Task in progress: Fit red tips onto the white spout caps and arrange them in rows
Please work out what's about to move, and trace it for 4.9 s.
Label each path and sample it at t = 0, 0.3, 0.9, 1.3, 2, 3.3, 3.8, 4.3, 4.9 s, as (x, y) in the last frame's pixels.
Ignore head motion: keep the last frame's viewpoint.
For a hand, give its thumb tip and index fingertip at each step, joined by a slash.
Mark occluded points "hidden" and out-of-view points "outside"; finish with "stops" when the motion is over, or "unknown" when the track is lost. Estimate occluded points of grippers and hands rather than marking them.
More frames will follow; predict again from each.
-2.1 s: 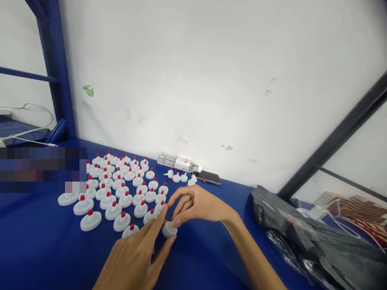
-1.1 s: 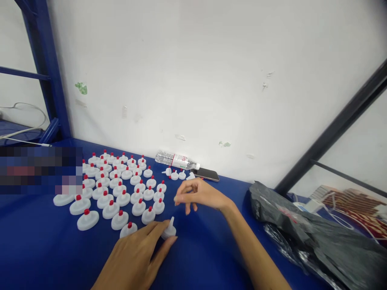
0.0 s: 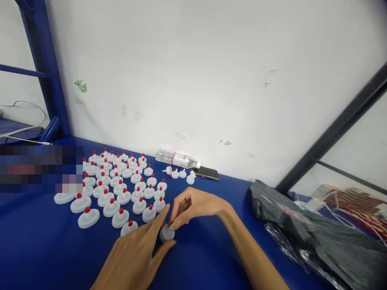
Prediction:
white spout cap: (167, 233) (169, 236) (175, 189) (159, 178) stops
white spout cap: (190, 180) (190, 180) (190, 180) (190, 180) (189, 179) (164, 239) stops
small red tip: (171, 224) (170, 228) (177, 182) (160, 172) stops
small red tip: (203, 177) (203, 177) (203, 177) (203, 177) hidden (203, 179) (204, 177) (172, 218) (169, 224)
left hand: (163, 235)/(167, 210) (165, 237)/(171, 210) (164, 233)/(172, 219) (161, 232)/(172, 233) (162, 233)/(172, 232) (166, 236)/(173, 226) (167, 236)/(173, 221) (165, 235)/(169, 208) (168, 238)/(168, 206)
right hand: (174, 228)/(172, 222) (172, 236)/(171, 227) (170, 182)/(179, 185) (159, 174)/(160, 175) (193, 174)/(193, 175) (207, 181)/(204, 179) (206, 177)/(203, 178) (172, 226)/(170, 218) (168, 231)/(167, 223)

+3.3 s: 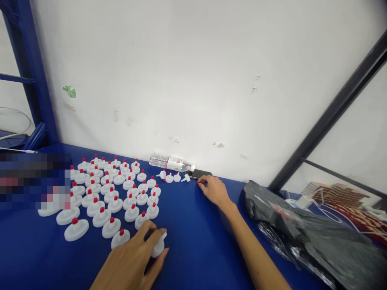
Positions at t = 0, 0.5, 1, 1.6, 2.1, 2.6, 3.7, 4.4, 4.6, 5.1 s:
white spout cap: (158, 246) (158, 245) (157, 241) (158, 244) (170, 202) (159, 204) stops
white spout cap: (186, 178) (186, 178) (186, 178) (186, 178) (186, 178) (186, 178) (173, 217) (169, 251) (168, 249) (166, 246)
small red tip: (198, 182) (198, 180) (165, 224) (161, 230) (171, 195) (160, 196) stops
left hand: (159, 244)/(167, 233) (161, 243)/(167, 227) (159, 242)/(162, 214) (162, 246)/(162, 212) (160, 242)/(170, 229) (159, 242)/(170, 229) (162, 238)/(167, 214) (167, 245)/(172, 250) (166, 252)/(172, 236) (164, 247)/(171, 238)
right hand: (202, 184)/(198, 182) (200, 180)/(197, 181) (165, 233)/(162, 224) (161, 238)/(160, 229) (169, 197)/(170, 196) (157, 198)/(156, 195) (174, 213)/(168, 206) (170, 187)/(166, 180) (167, 184)/(164, 179) (163, 187)/(160, 182)

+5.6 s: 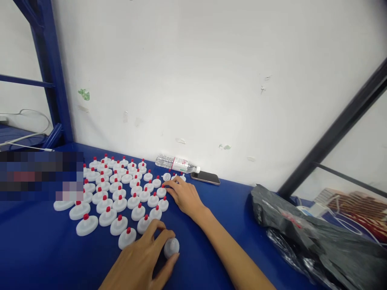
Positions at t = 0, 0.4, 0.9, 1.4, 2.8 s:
white spout cap: (172, 247) (171, 249) (171, 244) (170, 240) (178, 196)
small red tip: hidden (170, 183) (179, 183) (168, 225) (179, 188)
right hand: (167, 189)/(163, 184) (170, 186)/(170, 184) (178, 182)/(178, 186) (169, 231)/(164, 224) (178, 190)/(178, 190)

